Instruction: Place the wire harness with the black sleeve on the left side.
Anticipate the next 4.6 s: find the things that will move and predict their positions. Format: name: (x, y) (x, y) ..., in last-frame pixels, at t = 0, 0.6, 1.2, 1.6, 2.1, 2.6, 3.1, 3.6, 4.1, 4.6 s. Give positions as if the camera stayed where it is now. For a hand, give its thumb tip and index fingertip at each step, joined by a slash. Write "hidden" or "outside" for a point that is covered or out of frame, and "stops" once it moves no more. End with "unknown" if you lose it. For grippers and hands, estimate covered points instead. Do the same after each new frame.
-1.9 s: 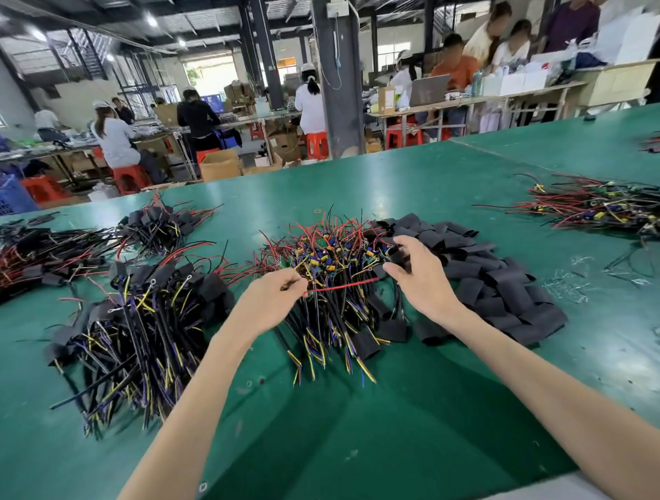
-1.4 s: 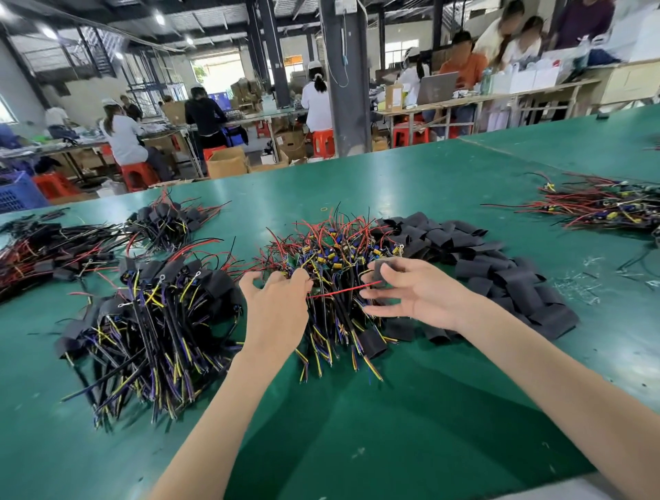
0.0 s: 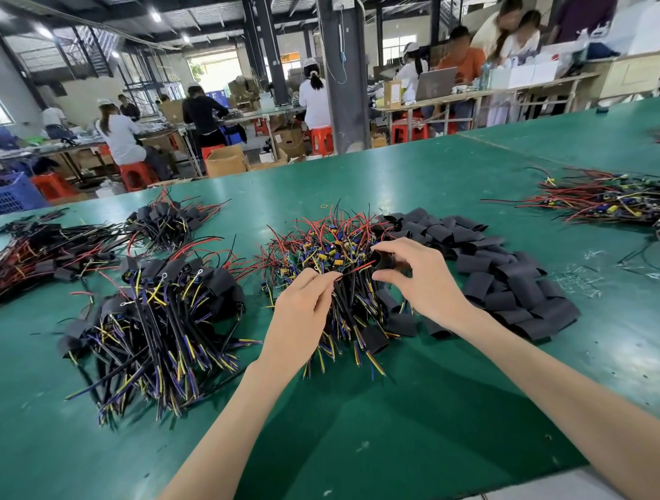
wire harness with red lead: (328, 282) (333, 287) (337, 299) (339, 305) (340, 288) (344, 295) (346, 295) (346, 294) (343, 295) (336, 298)
black sleeve: (383, 260) (376, 269) (361, 282) (384, 259) (376, 273) (367, 289) (363, 294) (362, 294) (359, 293) (348, 300)
left hand: (326, 284)/(338, 273) (329, 290)/(344, 276) (344, 306)/(336, 270) (347, 316)/(341, 304) (336, 293)/(334, 284) (340, 300)/(341, 287) (340, 300)/(337, 271) (340, 298)/(337, 285) (338, 297)/(334, 302) (342, 305)/(338, 293)
right hand: (373, 273)/(371, 247) (371, 281)/(364, 257) (366, 295)/(358, 275) (383, 268)/(377, 246) (374, 287)/(365, 261) (361, 296)/(354, 270) (360, 306)/(350, 278) (360, 305)/(351, 278) (360, 304)/(346, 280) (352, 306)/(339, 285)

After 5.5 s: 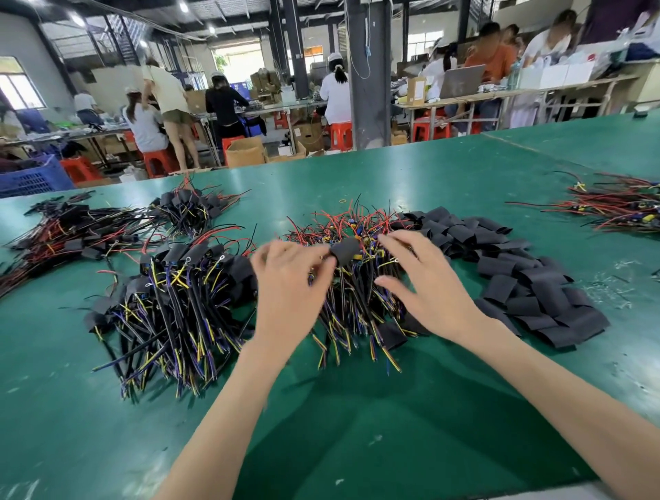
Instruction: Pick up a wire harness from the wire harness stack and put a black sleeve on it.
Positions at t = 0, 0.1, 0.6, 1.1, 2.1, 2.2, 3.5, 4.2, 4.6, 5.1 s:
wire harness with red lead: (325, 262) (281, 234) (161, 259) (160, 264) (160, 264) (160, 264) (160, 264) (160, 264) hidden hidden
black sleeve: (345, 250) (293, 218) (170, 242) stops
wire harness with red lead: hidden hidden hidden hidden (312, 176) (308, 155) (333, 282) (337, 289) (350, 295) (356, 298)
black sleeve: hidden hidden hidden hidden hidden hidden (422, 256) (420, 256) (373, 289) (387, 280)
left hand: (331, 257)/(330, 251) (283, 229)/(274, 211) (157, 254)/(150, 246) (291, 220)/(296, 217) (306, 168)/(316, 163) (302, 148)/(321, 144) (341, 279)/(348, 279) (347, 284)/(355, 281) (351, 301)/(363, 274) (354, 306)/(351, 287)
right hand: (379, 280)/(383, 240) (390, 269)/(397, 233) (435, 267)/(435, 252) (433, 286)/(424, 270) (460, 276)/(460, 270) (458, 272)/(459, 268) (416, 265)/(410, 241) (414, 267)/(405, 243) (378, 309)/(367, 281) (387, 289)/(381, 265)

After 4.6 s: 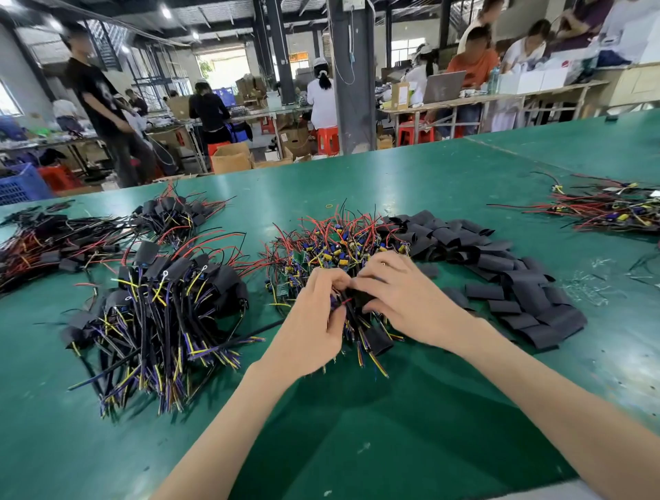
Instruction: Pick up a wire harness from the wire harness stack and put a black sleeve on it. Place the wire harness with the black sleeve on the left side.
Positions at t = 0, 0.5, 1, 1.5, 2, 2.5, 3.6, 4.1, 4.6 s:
wire harness with red lead: (336, 301) (343, 303) (341, 295) (346, 301) (339, 300) (250, 239) (165, 271) stops
black sleeve: (360, 294) (374, 285) (373, 285) (364, 298) (355, 307) (259, 215) (172, 246) stops
wire harness with red lead: hidden hidden hidden hidden hidden hidden hidden (333, 252) (309, 248)
left hand: (338, 307)/(349, 280) (341, 312)/(338, 292) (339, 301)/(337, 297) (339, 303)/(340, 298) (343, 312)/(343, 288) (263, 238)/(251, 219) (313, 242)/(314, 235) (332, 246)/(319, 241) (305, 246)/(307, 238)
right hand: (365, 314)/(353, 286) (373, 294)/(367, 270) (371, 292)/(363, 266) (362, 303)/(351, 276) (362, 315)/(349, 293) (396, 262)/(408, 219) (427, 311)/(427, 287) (438, 298)/(432, 277) (438, 282)/(455, 283)

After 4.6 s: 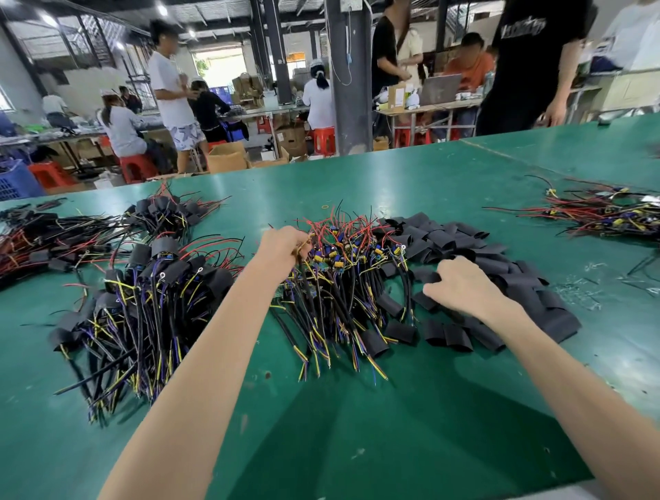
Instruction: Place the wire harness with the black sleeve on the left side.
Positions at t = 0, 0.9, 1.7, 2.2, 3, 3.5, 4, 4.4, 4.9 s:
wire harness with red lead: (304, 249) (286, 182) (304, 300) (312, 308) (330, 302) (335, 301) (332, 297) (331, 300) (328, 300)
black sleeve: hidden (419, 257) (400, 274) (398, 269) (359, 303) (360, 298) (357, 299) (352, 302) (349, 303)
left hand: (300, 248)/(302, 240) (282, 155)/(304, 164) (321, 292)/(323, 306) (327, 300)/(330, 316) (334, 311)/(332, 300) (332, 309)/(333, 294) (331, 302)/(326, 293) (328, 302)/(329, 289) (329, 300)/(331, 299)
right hand: (433, 285)/(449, 286) (408, 264)/(419, 256) (399, 284)/(392, 266) (394, 281)/(388, 258) (358, 315)/(346, 287) (359, 310)/(350, 281) (359, 311)/(351, 288) (355, 313)/(348, 293) (352, 314)/(349, 292)

